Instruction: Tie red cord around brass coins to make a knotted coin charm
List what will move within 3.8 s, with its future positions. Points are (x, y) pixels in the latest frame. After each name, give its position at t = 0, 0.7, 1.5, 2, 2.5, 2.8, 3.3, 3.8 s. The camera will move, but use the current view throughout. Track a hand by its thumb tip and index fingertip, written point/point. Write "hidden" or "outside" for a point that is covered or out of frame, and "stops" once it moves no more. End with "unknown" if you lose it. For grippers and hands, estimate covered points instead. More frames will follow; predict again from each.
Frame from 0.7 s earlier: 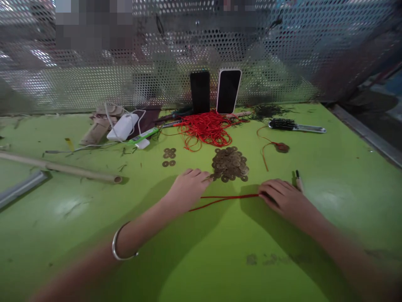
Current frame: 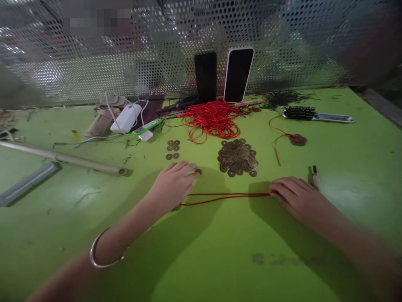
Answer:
brass coin charm with red cord: (172, 203) (172, 203) (172, 203) (177, 203) (177, 203) (172, 207) (173, 199) (184, 215)
single brass coin: (198, 172) (169, 165) stops
left hand: (190, 180)/(198, 176) (161, 179)/(170, 166) (162, 177)/(169, 167) (178, 205)/(183, 194) (181, 206)/(181, 203) (179, 210)/(179, 207) (180, 204)/(176, 198) (188, 217)/(190, 216)
right hand: (275, 192)/(270, 190) (277, 193)/(271, 191) (277, 194)/(271, 193) (277, 195)/(271, 189) (273, 195)/(270, 192) (279, 195)/(276, 195) (283, 196)/(284, 197) (236, 205)/(227, 182)

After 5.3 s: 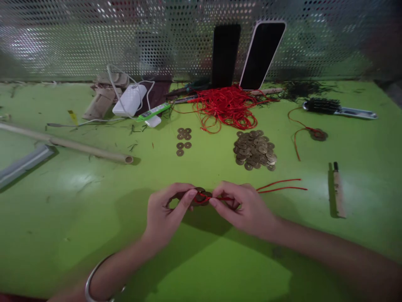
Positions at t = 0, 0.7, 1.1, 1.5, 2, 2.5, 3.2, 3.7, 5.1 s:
brass coin charm with red cord: (200, 197) (201, 193) (205, 203) (204, 202) (200, 198) (200, 200) (199, 205) (203, 201) (210, 197)
left hand: (194, 194)/(198, 192) (196, 196)/(200, 187) (201, 206)/(205, 206) (191, 201)/(207, 200) (206, 207)/(208, 195) (207, 213)/(210, 192) (210, 218)/(215, 195) (205, 209)/(209, 185) (201, 203)/(204, 188)
right hand: (211, 204)/(215, 209) (213, 200)/(219, 204) (215, 202)/(210, 197) (213, 212)/(214, 213) (213, 209)/(215, 213) (212, 206)/(212, 211) (212, 207)/(206, 204) (213, 205)/(213, 203) (219, 192)/(216, 194)

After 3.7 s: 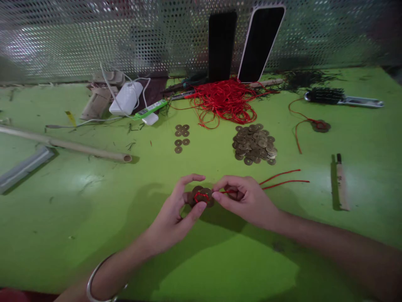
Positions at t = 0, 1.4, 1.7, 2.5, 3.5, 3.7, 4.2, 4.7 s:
brass coin charm with red cord: (202, 197) (209, 193) (209, 192) (206, 205) (204, 204) (199, 198) (204, 189) (204, 191)
left hand: (203, 206)/(207, 181) (199, 200)/(202, 184) (197, 196)/(201, 183) (210, 210)/(210, 205) (201, 202)/(207, 202) (197, 200)/(204, 200) (203, 201)/(195, 174) (199, 196)/(202, 188)
right hand: (211, 201)/(211, 199) (217, 188)/(215, 190) (216, 187)/(214, 190) (209, 203)/(209, 208) (218, 215)/(213, 218) (211, 202)/(207, 204) (213, 193)/(213, 197) (215, 195)/(214, 200)

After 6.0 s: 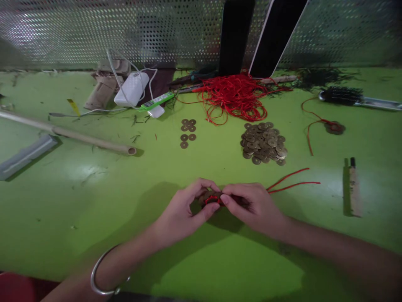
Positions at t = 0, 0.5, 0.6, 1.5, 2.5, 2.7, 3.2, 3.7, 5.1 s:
brass coin charm with red cord: (212, 200) (210, 199) (209, 197) (195, 184) (204, 204) (204, 203) (197, 189) (207, 192) (210, 188)
left hand: (218, 207)/(220, 194) (219, 203)/(213, 210) (217, 202)/(212, 209) (198, 183)/(204, 183) (207, 196)/(209, 205) (208, 195)/(209, 201) (198, 185)/(199, 190) (203, 191)/(210, 183) (210, 192)/(214, 180)
right hand: (222, 198)/(225, 211) (219, 198)/(223, 207) (218, 197)/(223, 204) (223, 195)/(226, 197) (214, 211)/(228, 220) (216, 208)/(226, 218) (228, 188)/(246, 200) (225, 189)/(233, 196) (228, 191)/(223, 191)

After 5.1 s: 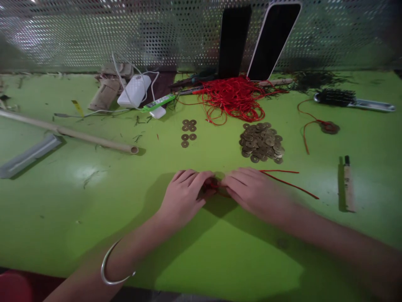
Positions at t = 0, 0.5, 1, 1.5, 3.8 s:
brass coin charm with red cord: (210, 185) (212, 185) (212, 183) (213, 185) (208, 195)
left hand: (210, 189)/(213, 177) (211, 188)/(216, 186) (210, 186)/(213, 168) (210, 187)/(209, 186) (216, 196)/(209, 186)
right hand: (227, 187)/(223, 188) (226, 193)/(226, 183) (223, 184)/(221, 183) (225, 184)/(222, 185) outside

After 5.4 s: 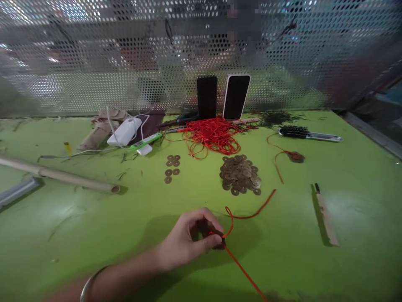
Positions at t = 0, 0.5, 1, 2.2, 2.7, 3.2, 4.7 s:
brass coin charm with red cord: (216, 239) (218, 240) (218, 241) (209, 216) (210, 220) (210, 222) (207, 220)
left hand: (223, 238)/(220, 233) (225, 241)/(222, 237) (222, 246)/(236, 227) (215, 219)/(217, 209) (216, 222)/(224, 214) (216, 226)/(226, 216) (214, 224)/(221, 214)

